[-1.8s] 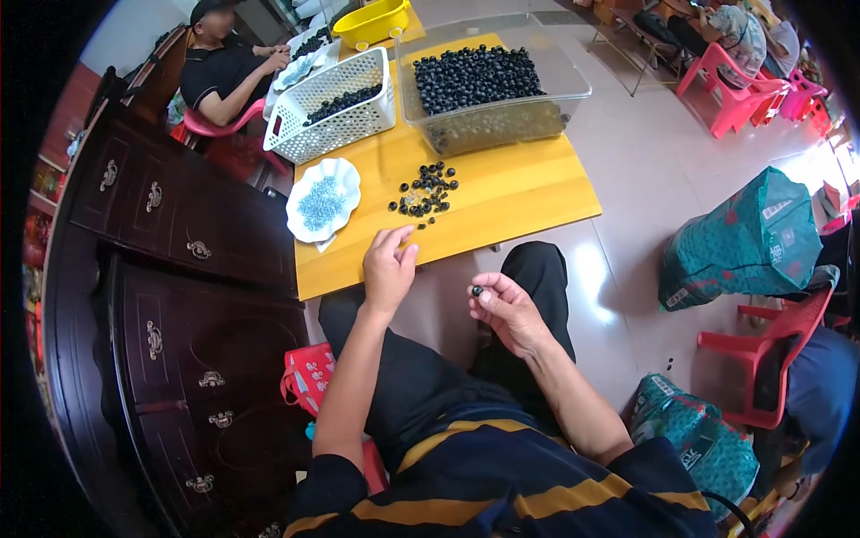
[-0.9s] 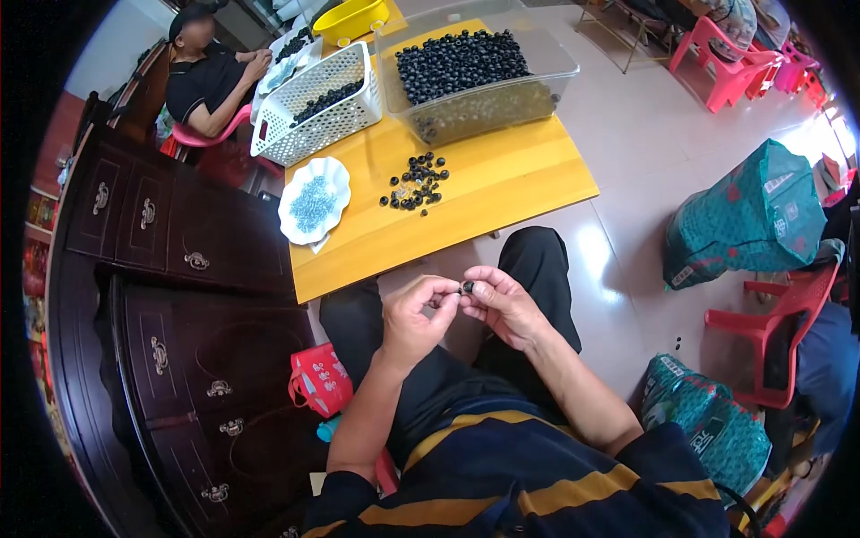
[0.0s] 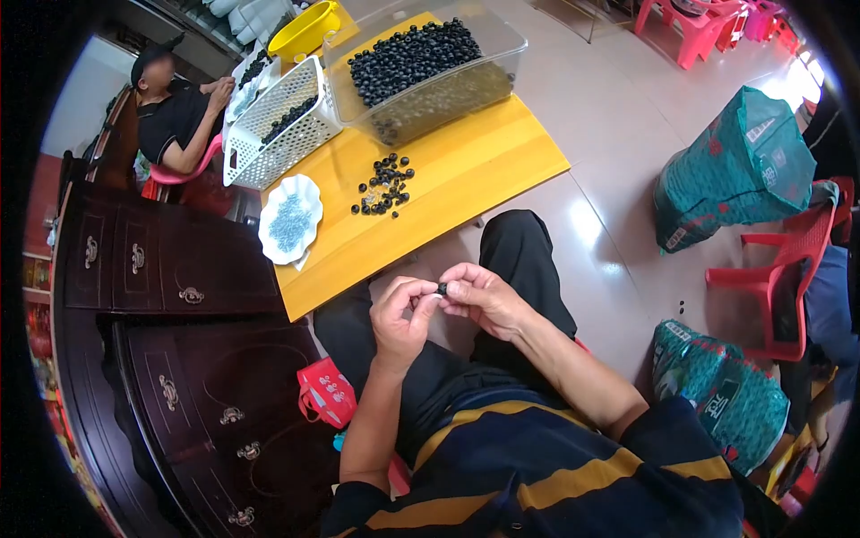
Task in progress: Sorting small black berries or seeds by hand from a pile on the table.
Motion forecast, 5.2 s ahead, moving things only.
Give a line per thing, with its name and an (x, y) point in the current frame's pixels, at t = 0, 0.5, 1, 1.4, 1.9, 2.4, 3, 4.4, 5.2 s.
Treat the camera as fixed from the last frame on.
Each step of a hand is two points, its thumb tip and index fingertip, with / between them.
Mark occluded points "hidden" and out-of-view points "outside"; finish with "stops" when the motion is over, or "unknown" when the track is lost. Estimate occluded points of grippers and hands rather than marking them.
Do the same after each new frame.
small black bead: (442, 289) (439, 305) (439, 307) (440, 306) (403, 285) hidden hidden hidden hidden
small black bead: hidden hidden hidden hidden hidden hidden (403, 198) (453, 272) (451, 275)
left hand: (435, 295)/(430, 289) (439, 317)/(438, 297) (443, 316)/(440, 300) (443, 313)/(442, 302) (407, 294)/(407, 281) (305, 157)/(299, 138) (403, 204)/(402, 195) (378, 229)/(375, 210) (381, 186)/(377, 190)
right hand: (452, 285)/(445, 280) (447, 297)/(444, 293) (446, 301)/(450, 296) (447, 303)/(452, 298) (446, 296)/(446, 298) (450, 283)/(451, 287) (448, 281)/(447, 285) (458, 266)/(452, 270) (458, 267)/(450, 270)

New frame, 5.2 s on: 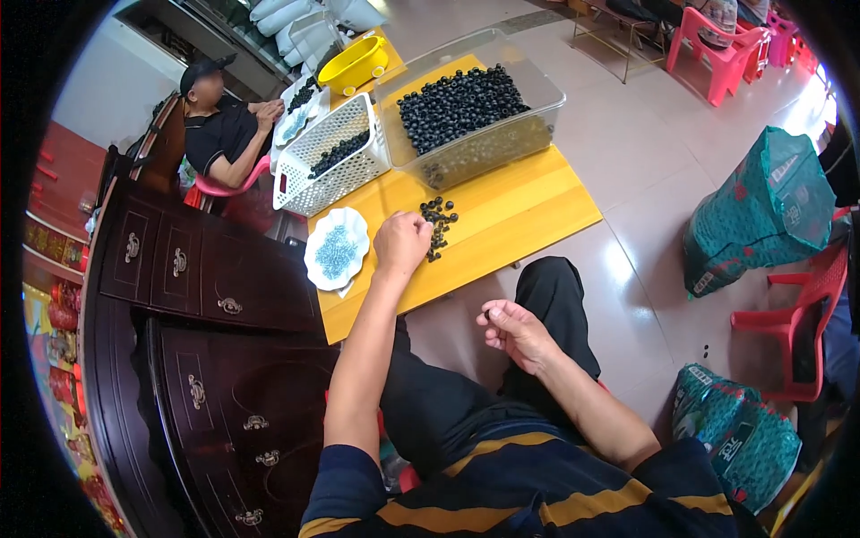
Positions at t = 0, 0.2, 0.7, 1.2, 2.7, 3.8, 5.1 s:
small black bead: (486, 315) (486, 312) (490, 308) (483, 314) (483, 317) (476, 319) (471, 337)
left hand: (426, 226)/(422, 229) (430, 224)/(424, 225) (421, 237)/(420, 238) (468, 316)/(469, 309) (427, 266)/(424, 260) (468, 322)/(467, 314) (473, 345)/(477, 332)
right hand: (493, 308)/(487, 310) (494, 307)/(487, 309) (497, 306)/(488, 302) (491, 312)/(482, 308) (491, 314)/(486, 312) (487, 318)/(477, 312) (479, 336)/(484, 331)

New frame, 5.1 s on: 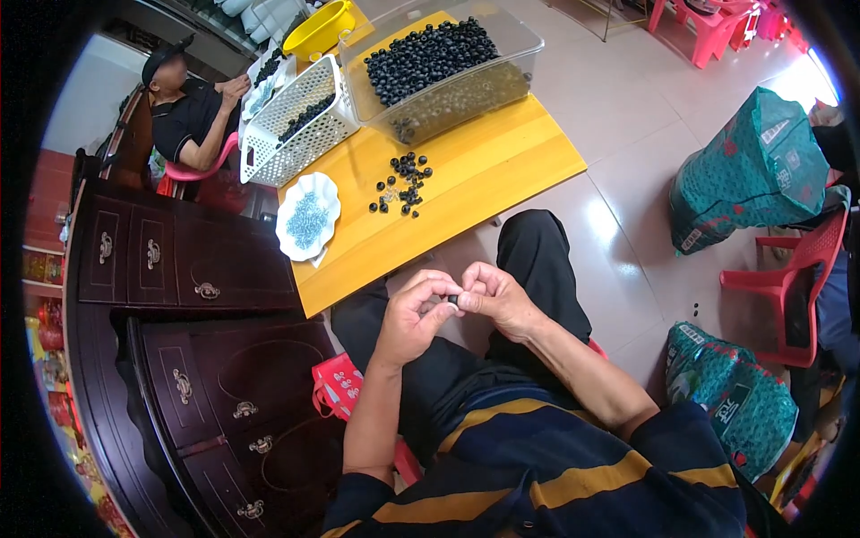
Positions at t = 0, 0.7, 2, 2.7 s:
small black bead: (453, 299) (451, 301) (448, 296) (375, 245)
left hand: (455, 307)/(459, 292) (452, 307)/(456, 296) (447, 303)/(455, 289) (376, 251)/(379, 239)

